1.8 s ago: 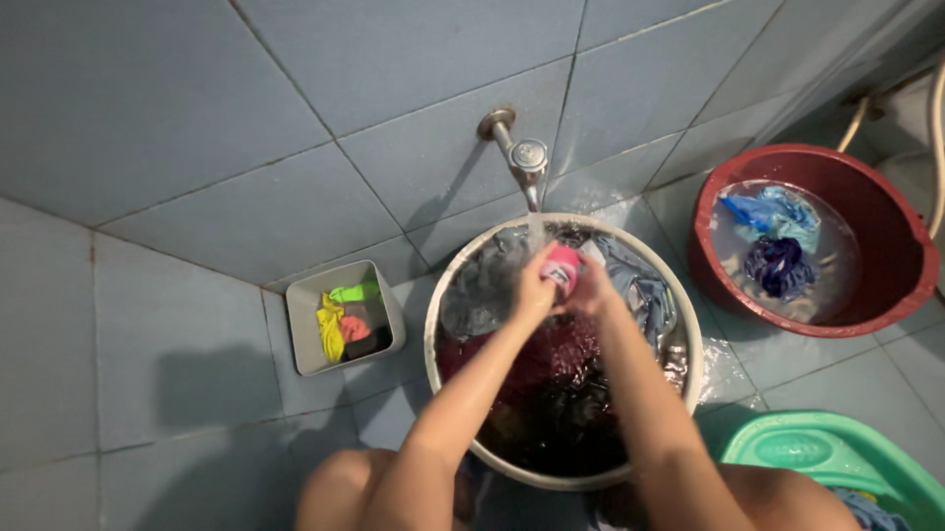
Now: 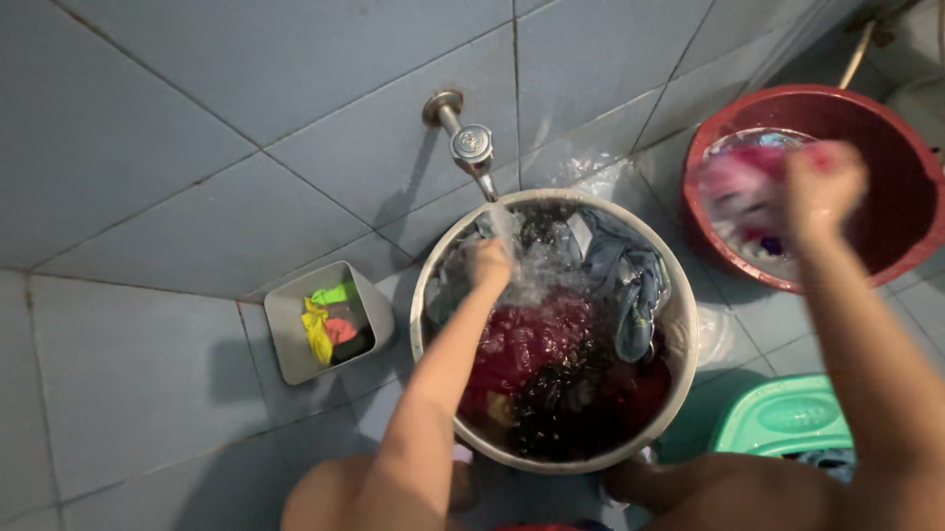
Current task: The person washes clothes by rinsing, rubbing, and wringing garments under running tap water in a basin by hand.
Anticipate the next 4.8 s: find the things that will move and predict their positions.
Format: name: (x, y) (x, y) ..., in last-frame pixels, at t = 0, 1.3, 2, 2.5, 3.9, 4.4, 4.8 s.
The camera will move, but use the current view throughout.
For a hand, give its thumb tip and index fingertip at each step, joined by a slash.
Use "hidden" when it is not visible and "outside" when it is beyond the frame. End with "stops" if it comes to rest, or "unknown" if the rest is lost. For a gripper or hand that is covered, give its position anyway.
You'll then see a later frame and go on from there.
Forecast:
pink and red patterned garment: (749, 178) (800, 210) stops
gray and black garment: (465, 276) (489, 283) (503, 280) (492, 272) (554, 251) (490, 269) (497, 262)
left hand: (503, 255)/(505, 245) (403, 232)/(393, 217) (444, 279)/(440, 275) (506, 303)/(502, 300) (521, 267)/(519, 270) (470, 247)/(463, 230) (473, 276)/(473, 266)
right hand: (792, 167)/(805, 165) (587, 231)/(594, 227) (585, 263)/(582, 257) (570, 299)/(552, 280) (615, 190)/(608, 195) (535, 260)/(543, 246) (568, 242)/(556, 229)

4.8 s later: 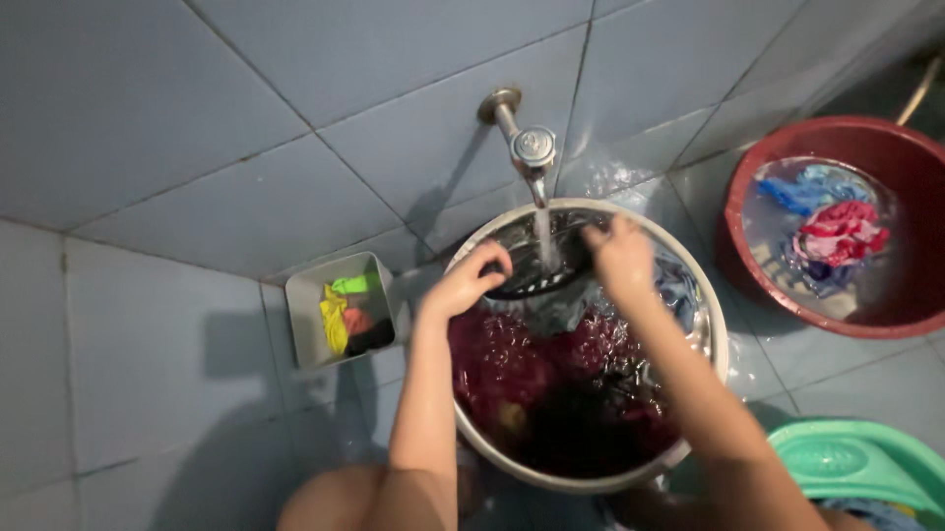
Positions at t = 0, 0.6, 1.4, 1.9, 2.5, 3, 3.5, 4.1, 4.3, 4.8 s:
gray and black garment: (540, 268) (539, 311) (573, 260) (547, 275) (549, 314) (568, 274) (604, 247) (549, 313) (540, 281) (463, 260)
left hand: (495, 274)/(497, 263) (525, 306)/(523, 280) (458, 228)/(461, 146) (483, 262)/(486, 225) (536, 327)/(532, 296) (493, 246)/(494, 211) (412, 177)/(389, 133) (536, 263)/(540, 254) (534, 236)/(532, 234) (389, 276)/(389, 260)
right hand: (598, 248)/(586, 234) (561, 312)/(548, 302) (729, 218)/(685, 161) (626, 284)/(614, 237) (557, 329)/(557, 322) (673, 246)/(650, 205) (795, 245)/(766, 162) (546, 266)/(555, 235) (522, 310)/(564, 248) (537, 247)/(536, 222)

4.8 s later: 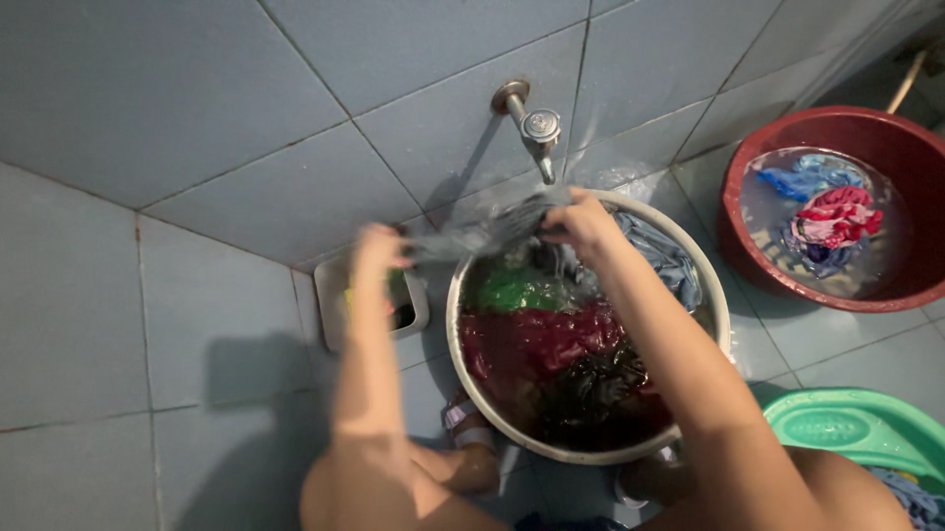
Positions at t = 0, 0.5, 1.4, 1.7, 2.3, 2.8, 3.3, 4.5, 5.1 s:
gray and black garment: (480, 236) (574, 247) (557, 311) (529, 401) (869, 211) (847, 226) stops
light blue and navy garment: (657, 263) (657, 263) (657, 263) (657, 263) (657, 263) (648, 247) (618, 220) (547, 270) (589, 282)
left hand: (411, 255)/(411, 241) (560, 243)/(553, 211) (548, 255)/(556, 259) (590, 357)/(592, 357) (569, 267)/(565, 235) (523, 309)/(520, 310) (469, 231)/(463, 231) (573, 325)/(553, 315) (564, 203)/(565, 209)
right hand: (548, 219)/(546, 197) (608, 237)/(596, 238) (531, 366)/(532, 355) (537, 441)/(536, 431) (895, 200)/(932, 202) (608, 275)/(624, 261) (682, 247)/(694, 251) (580, 322)/(568, 291) (573, 272)/(562, 228)

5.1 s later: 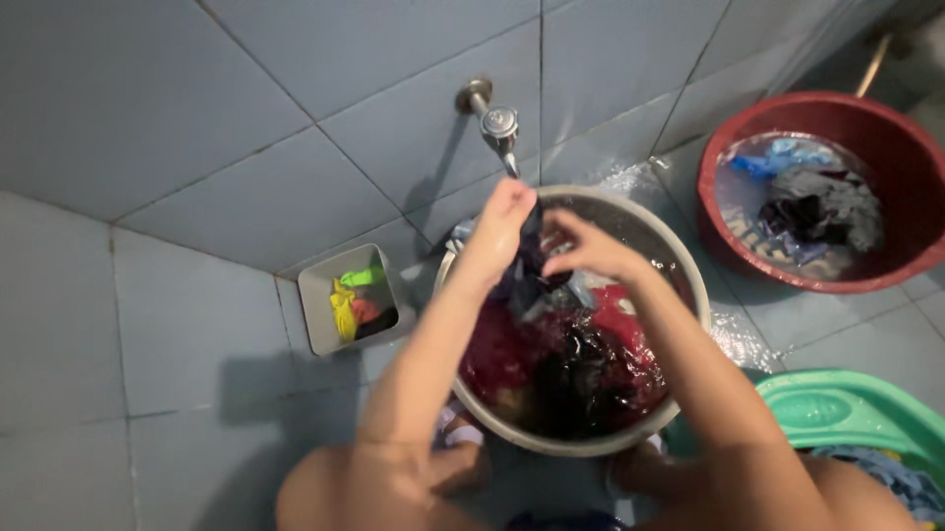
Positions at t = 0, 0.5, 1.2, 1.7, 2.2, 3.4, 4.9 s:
light blue and navy garment: (529, 268) (526, 233) (537, 302) (565, 270) (626, 199) (544, 292) (561, 273)
left hand: (530, 196)/(532, 202) (476, 201)/(458, 182) (520, 294)/(513, 292) (529, 237)/(532, 229) (454, 149)/(465, 127) (515, 304)/(510, 277) (521, 298)/(501, 266)
right hand: (544, 264)/(533, 220) (577, 186)/(576, 184) (568, 299)/(574, 286) (612, 214)/(609, 212) unknown

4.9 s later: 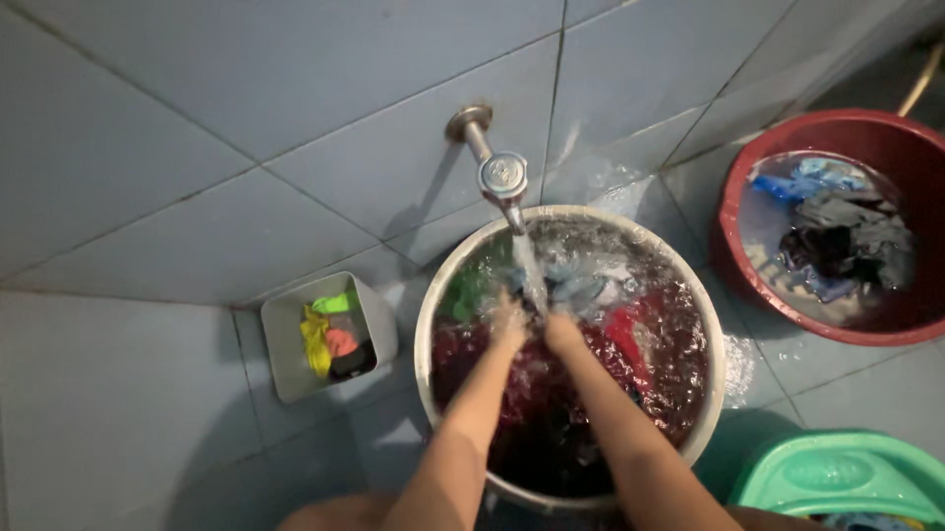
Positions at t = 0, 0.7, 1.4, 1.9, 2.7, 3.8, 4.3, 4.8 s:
light blue and navy garment: (558, 294) (548, 319) (447, 242) (545, 263) (580, 333) (587, 325) (525, 446) (670, 300)
left hand: (514, 316)/(493, 281) (556, 283)/(549, 250) (272, 227)/(262, 199) (564, 309)/(512, 256) (606, 344)/(583, 317) (558, 343)/(535, 263) (563, 384)/(570, 375) (568, 277)/(589, 281)
right hand: (545, 324)/(548, 313) (537, 261)/(538, 228) (577, 217)/(565, 210) (564, 242)/(559, 231) (585, 280)/(571, 285) (634, 261)/(639, 239) (534, 453)/(545, 438) (724, 251)/(726, 252)

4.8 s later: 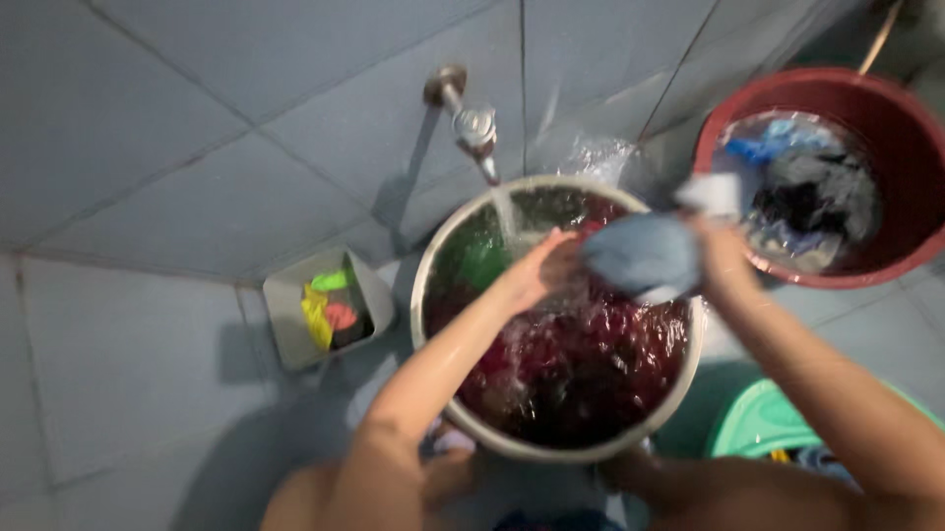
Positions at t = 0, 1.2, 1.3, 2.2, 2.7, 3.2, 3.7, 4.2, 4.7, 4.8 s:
light blue and navy garment: (647, 252) (772, 160) stops
green cloth: (480, 261) (548, 258) (553, 261) (542, 256) (565, 262) (547, 276) (554, 275) (550, 259) (538, 277) (519, 284)
left hand: (551, 238)/(572, 242) (494, 235)/(487, 229) (507, 247)/(496, 229) (505, 252)/(490, 224) (539, 285)/(520, 254) (505, 232)/(508, 241) (563, 294)/(563, 282) (601, 292)/(589, 294) (506, 300)/(500, 284) (507, 313)/(499, 303)
right hand: (698, 206)/(703, 208) (570, 257)/(582, 250) (569, 268)/(580, 257) (568, 253)/(608, 238) (559, 272)/(582, 265) (580, 257)/(572, 258) (559, 276)/(558, 270) (570, 271)/(559, 257) (548, 297)/(557, 281) (549, 303)/(557, 289)

